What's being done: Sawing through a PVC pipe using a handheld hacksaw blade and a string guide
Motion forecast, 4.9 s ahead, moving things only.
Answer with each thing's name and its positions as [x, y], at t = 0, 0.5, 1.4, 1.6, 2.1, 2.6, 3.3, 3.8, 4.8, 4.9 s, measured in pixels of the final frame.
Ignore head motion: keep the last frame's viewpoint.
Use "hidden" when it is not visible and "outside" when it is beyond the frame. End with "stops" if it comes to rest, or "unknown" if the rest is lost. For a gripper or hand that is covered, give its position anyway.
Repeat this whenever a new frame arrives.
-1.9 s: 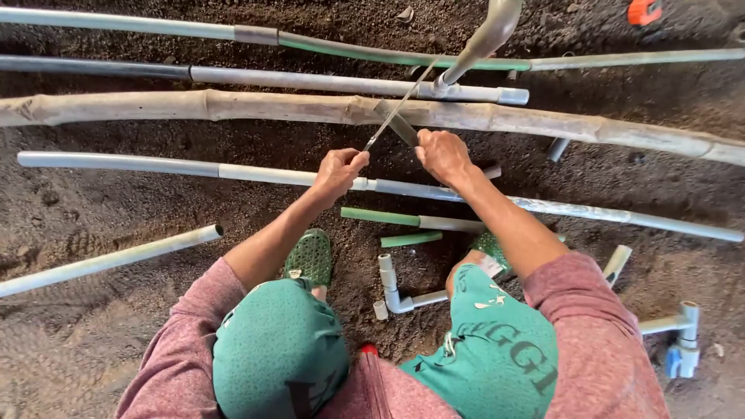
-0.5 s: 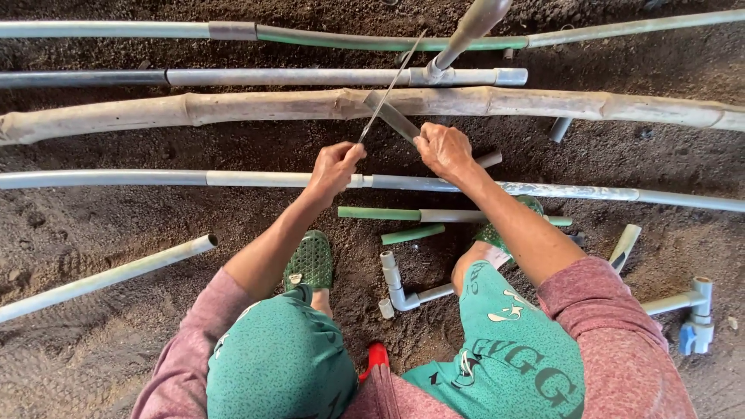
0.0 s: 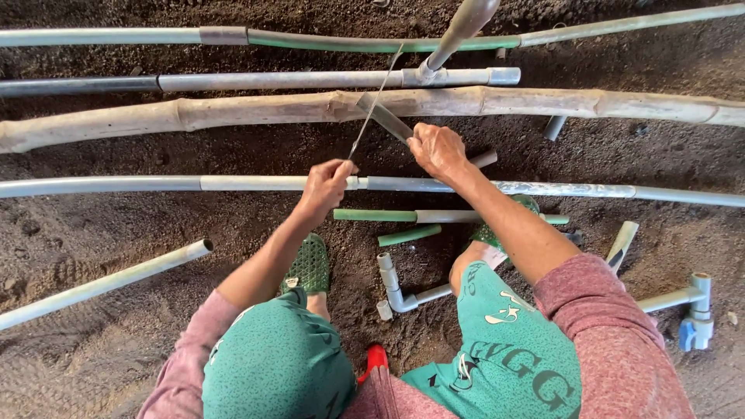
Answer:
thin hacksaw blade: [376, 101] [381, 91] [376, 100] [384, 91] [376, 94] [379, 95] [377, 100] [385, 91] stops

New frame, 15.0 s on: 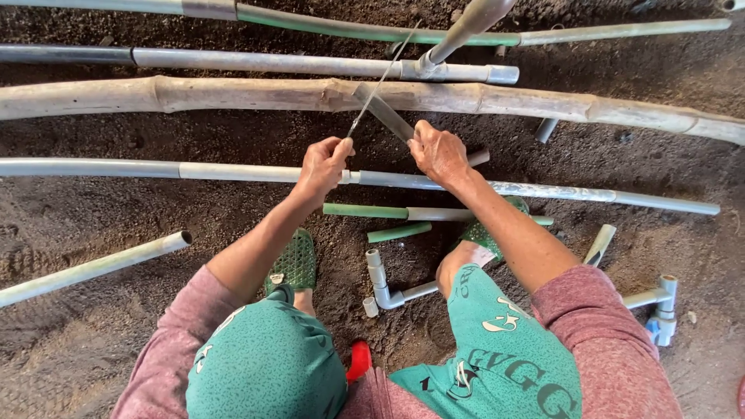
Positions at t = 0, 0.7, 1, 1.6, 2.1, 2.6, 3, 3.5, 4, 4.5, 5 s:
thin hacksaw blade: [383, 79] [384, 78] [380, 82] [374, 89] [379, 84] [381, 80] [379, 78] [372, 92] [380, 83] [379, 81] [374, 88]

